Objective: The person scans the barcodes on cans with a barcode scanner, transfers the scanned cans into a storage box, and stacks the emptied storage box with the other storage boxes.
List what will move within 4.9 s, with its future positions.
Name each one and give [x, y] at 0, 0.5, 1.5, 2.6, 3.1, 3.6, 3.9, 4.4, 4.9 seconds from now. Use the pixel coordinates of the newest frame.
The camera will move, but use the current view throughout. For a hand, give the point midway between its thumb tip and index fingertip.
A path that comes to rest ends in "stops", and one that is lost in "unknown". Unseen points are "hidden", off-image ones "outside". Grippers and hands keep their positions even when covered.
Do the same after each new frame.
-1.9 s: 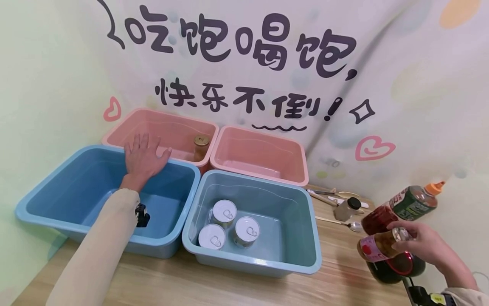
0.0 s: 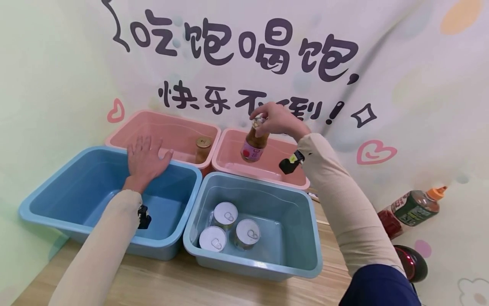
glass bottle with pink label: [255, 142] [230, 136] [198, 147] [194, 155] [193, 156] [192, 156] stops
right hand: [253, 127] [226, 121] [193, 135] [187, 155] stops

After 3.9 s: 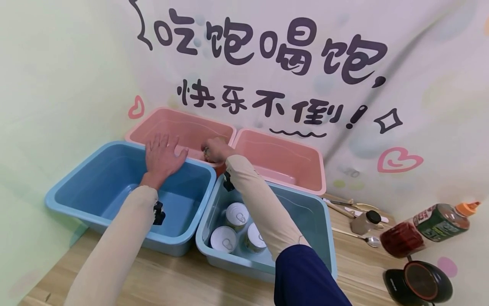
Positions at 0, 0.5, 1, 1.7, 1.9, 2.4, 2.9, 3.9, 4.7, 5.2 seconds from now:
right hand: [203, 153] [204, 154] [204, 154] [212, 144] [220, 144] [242, 161] [256, 186] [255, 223] [250, 235] [248, 235]

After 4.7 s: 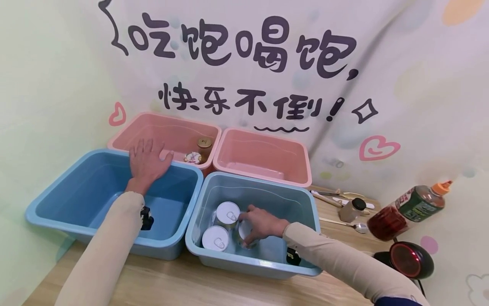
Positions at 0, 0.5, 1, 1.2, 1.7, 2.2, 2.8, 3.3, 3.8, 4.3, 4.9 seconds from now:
pull-tab can with yellow label: [248, 231] [247, 232] [248, 231] [249, 230] [258, 226] [277, 216] [308, 211] [340, 212] [362, 224] [377, 238] [382, 246]
right hand: [239, 233] [238, 233] [240, 233] [243, 231] [253, 225] [274, 217] [304, 212] [335, 213] [358, 225] [374, 238] [380, 247]

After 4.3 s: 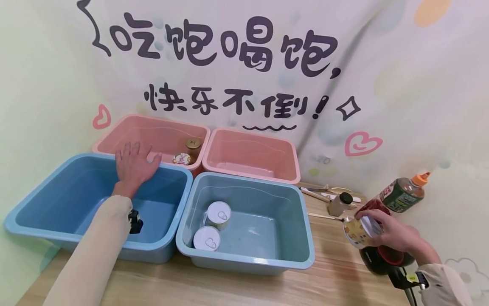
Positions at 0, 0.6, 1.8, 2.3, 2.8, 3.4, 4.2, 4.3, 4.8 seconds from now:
pull-tab can with yellow label: [362, 230] [368, 238] [365, 238] [364, 233] [354, 214] [332, 187] [295, 166] [290, 165] [270, 160]
right hand: [360, 230] [366, 238] [364, 235] [361, 230] [351, 209] [327, 182] [290, 163] [286, 161] [265, 157]

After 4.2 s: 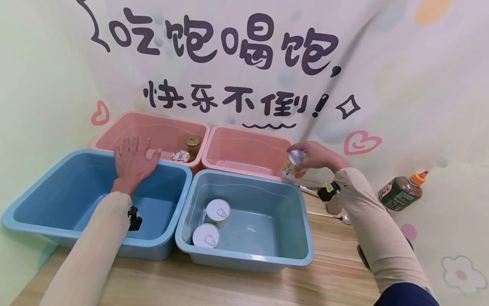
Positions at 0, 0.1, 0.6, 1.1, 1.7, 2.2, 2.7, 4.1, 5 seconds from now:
pull-tab can with yellow label: [294, 164] [289, 163] [270, 159] [257, 159] [245, 161] [237, 161] [229, 162] [225, 165] hidden
right hand: [290, 161] [285, 159] [265, 155] [252, 158] [239, 162] [231, 162] [224, 162] [222, 166] [223, 159]

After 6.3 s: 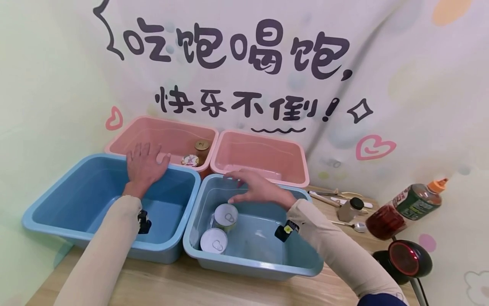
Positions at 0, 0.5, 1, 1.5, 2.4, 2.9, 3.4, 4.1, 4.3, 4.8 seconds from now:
pull-tab can with yellow label: [225, 218] [225, 218] [223, 217] [220, 218] [220, 220] [222, 220] [234, 224] [251, 216] [259, 213] [281, 206]
right hand: [225, 189] [221, 209] [218, 216] [214, 218] [218, 222] [222, 223] [229, 224] [247, 219] [255, 216] [277, 209]

